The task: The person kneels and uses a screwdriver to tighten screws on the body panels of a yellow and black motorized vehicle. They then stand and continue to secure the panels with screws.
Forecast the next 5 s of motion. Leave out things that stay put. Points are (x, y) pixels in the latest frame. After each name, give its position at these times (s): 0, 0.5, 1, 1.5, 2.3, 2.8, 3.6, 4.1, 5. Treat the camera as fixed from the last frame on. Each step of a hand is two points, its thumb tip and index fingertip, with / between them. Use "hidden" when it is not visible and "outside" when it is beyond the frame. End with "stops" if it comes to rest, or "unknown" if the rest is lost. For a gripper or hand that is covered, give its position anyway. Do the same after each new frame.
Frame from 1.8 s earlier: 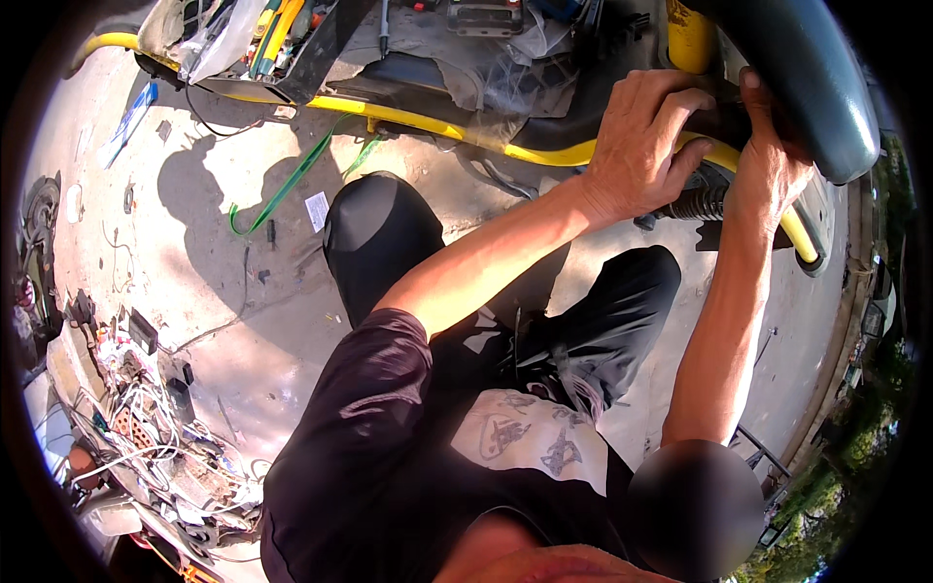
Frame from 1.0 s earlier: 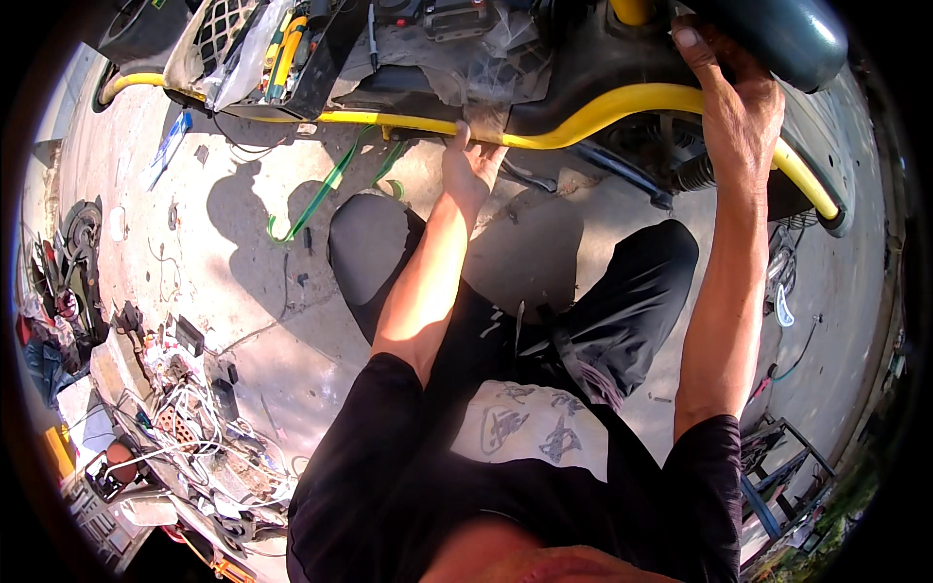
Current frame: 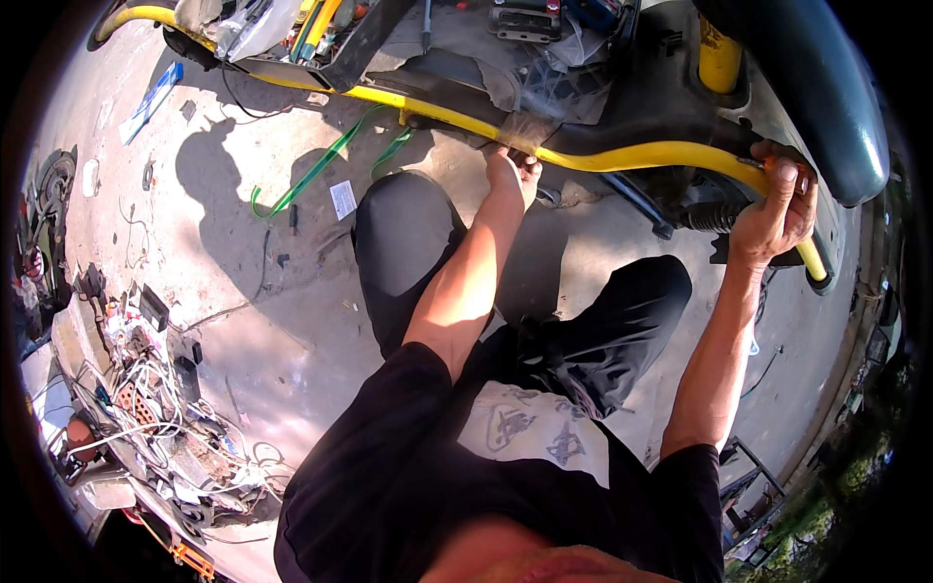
amber-handled screwdriver: (800, 181) (808, 218) (847, 304) (835, 229) hidden hidden (688, 537) (725, 553) hidden
left hand: (508, 146)/(517, 141) (656, 246)/(667, 235) (788, 238)/(815, 186) (772, 246)/(805, 187) (771, 244)/(781, 194) (749, 215)/(774, 176) (756, 199)/(765, 147) (763, 464)/(762, 458) (705, 555)/(703, 558)
right hand: (786, 165)/(777, 149) (808, 205)/(802, 184) (854, 283)/(849, 286) (832, 223)/(833, 227) (809, 218)/(819, 218) (824, 235)/(826, 235) (695, 532)/(682, 538) (729, 548)/(726, 551) (735, 528)/(730, 532)

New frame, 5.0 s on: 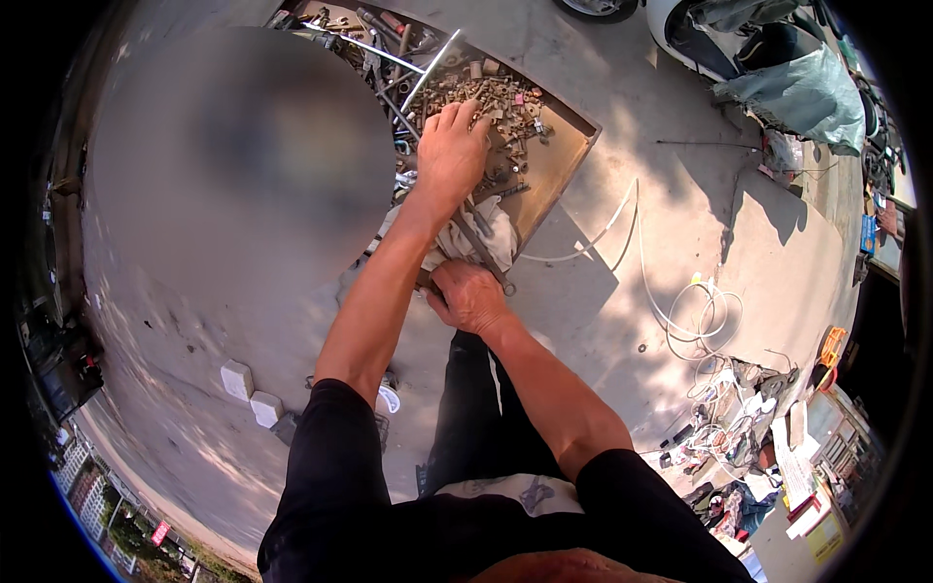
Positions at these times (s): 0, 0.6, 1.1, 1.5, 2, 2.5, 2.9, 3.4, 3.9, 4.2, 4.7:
amber-handled screwdriver: hidden hidden hidden hidden hidden hidden hidden hidden hidden (450, 482) (448, 539)
left hand: (484, 141)/(487, 119) (476, 152)/(471, 145) (475, 110)/(475, 99) (471, 110)/(468, 101) (495, 163)/(503, 147) (509, 151)/(509, 140) (511, 156)/(509, 145) (415, 408)/(410, 398) (486, 504)/(484, 501) (478, 529)/(477, 528) (470, 529)/(468, 532)
right hand: (429, 292)/(440, 283) (425, 298)/(436, 288) (424, 297)/(436, 290) (425, 297)/(436, 289) (425, 304)/(432, 290) (425, 301)/(432, 290) (433, 297)/(440, 287) (446, 220)/(462, 195) (411, 332)/(418, 296) (433, 487)/(438, 476) (451, 543)/(450, 533)

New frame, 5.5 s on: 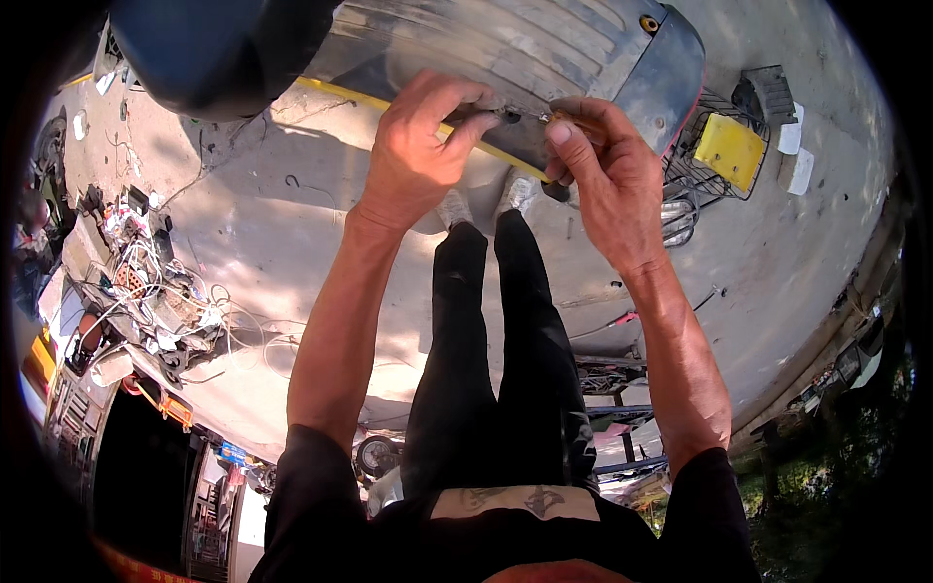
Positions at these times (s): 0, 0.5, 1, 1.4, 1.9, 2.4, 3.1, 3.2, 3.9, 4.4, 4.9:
amber-handled screwdriver: (571, 125) (564, 127) (565, 110) (543, 107) (545, 99) (547, 91) (541, 112) (554, 115) (560, 108) (568, 107) hidden
small metal screw: (499, 111) (511, 114) (510, 110) (513, 112) (514, 114) hidden hidden hidden hidden hidden (545, 111)
left hand: (489, 121)/(487, 99) (481, 116)/(486, 104) (490, 111)/(506, 95) (469, 109)/(498, 93) (480, 106)/(495, 83) (536, 115)/(530, 99) (542, 121)/(535, 107) (540, 120)/(533, 104) (541, 117)/(536, 101) (545, 122)/(534, 100) (541, 127)/(528, 90)
right hand: (553, 129)/(554, 114) (547, 134)/(554, 104) (552, 120)/(565, 103) (543, 124)/(557, 108) (554, 110)/(533, 93) (548, 116)/(561, 93) (552, 134)/(567, 107) (570, 136)/(579, 111) (577, 125)/(566, 100) (588, 130)/(582, 111) (574, 138)/(583, 122)

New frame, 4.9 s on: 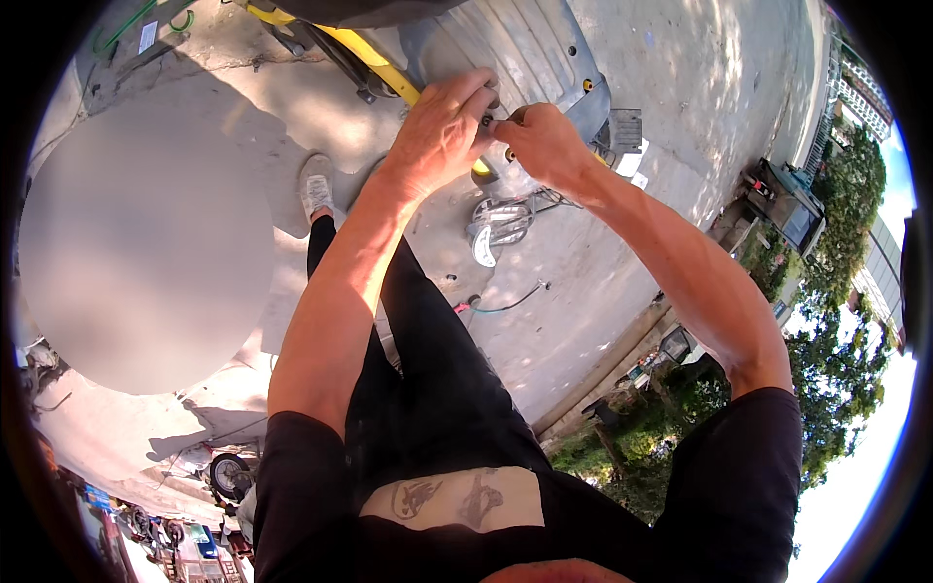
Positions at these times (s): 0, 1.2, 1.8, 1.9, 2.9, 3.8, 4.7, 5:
right hand: (504, 144)/(508, 134) (507, 138)/(511, 129) (511, 137)/(512, 124) (511, 137)/(511, 123) (505, 127)/(520, 124) (509, 131)/(514, 120) (500, 128)/(502, 119) (504, 115)/(509, 114)

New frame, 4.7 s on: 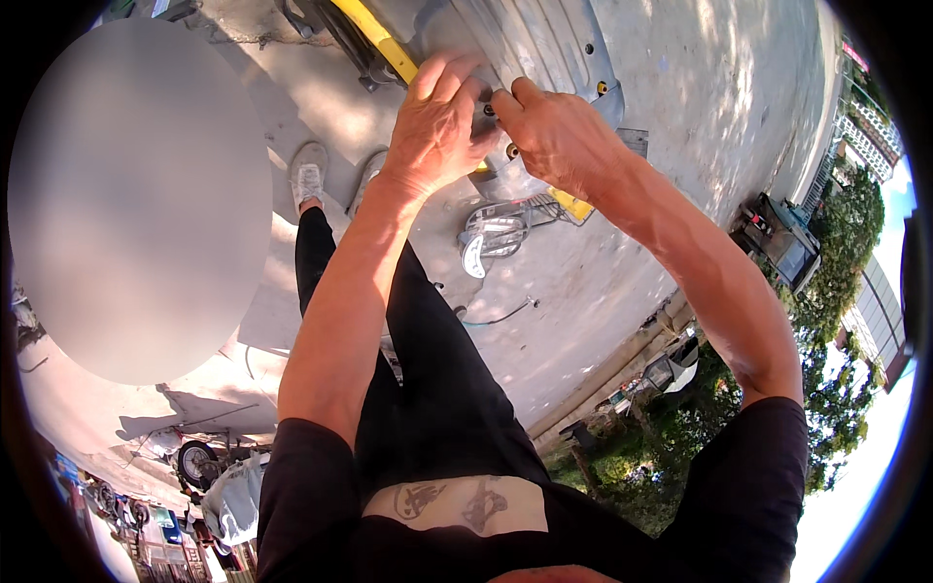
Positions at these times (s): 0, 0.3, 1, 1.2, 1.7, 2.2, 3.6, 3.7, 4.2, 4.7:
amber-handled screwdriver: hidden (507, 110) (534, 120) (512, 117) hidden hidden hidden hidden (572, 192) (540, 137)
left hand: (488, 126)/(488, 91) (485, 129)/(483, 94) (465, 132)/(475, 113) (461, 127)/(453, 91) (483, 128)/(419, 85) (495, 129)/(438, 98) (493, 134)/(475, 86) (487, 132)/(469, 85) (528, 85)/(543, 25) (511, 79)/(529, 20)
right hand: (508, 123)/(511, 113) (514, 108)/(520, 110) (527, 132)/(535, 113) (516, 133)/(519, 113) (518, 127)/(504, 104) (523, 134)/(526, 113) (506, 120)/(515, 124) (501, 120)/(510, 124) (557, 179)/(564, 169) (534, 129)/(540, 127)

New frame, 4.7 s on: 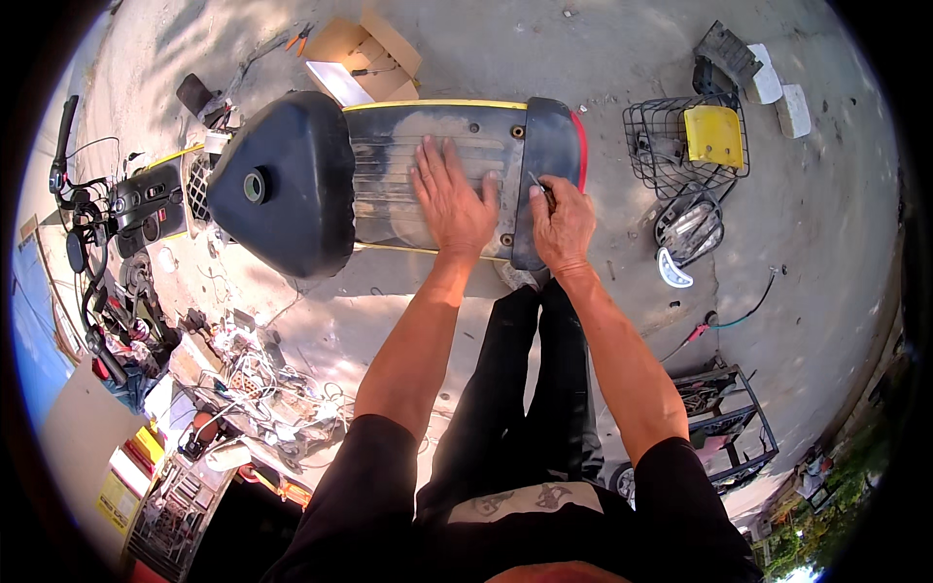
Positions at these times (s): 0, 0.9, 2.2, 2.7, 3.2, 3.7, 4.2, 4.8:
amber-handled screwdriver: (545, 191) (491, 136) (506, 155) (523, 154) (508, 145) (498, 168) (493, 162) (486, 153)
left hand: (490, 175)/(447, 139) (496, 184)/(469, 143) (513, 197)/(483, 161) (508, 201)/(477, 172) (457, 125)/(437, 101) (454, 101)/(449, 114) (461, 104)/(455, 115) (464, 107)/(459, 117)
right hand: (532, 193)/(538, 184) (496, 145)/(499, 133) (496, 161)/(513, 158) (505, 158)/(509, 138) (493, 152)/(498, 127) (487, 167)/(497, 166) (483, 164)/(487, 185) (487, 150)/(482, 160)

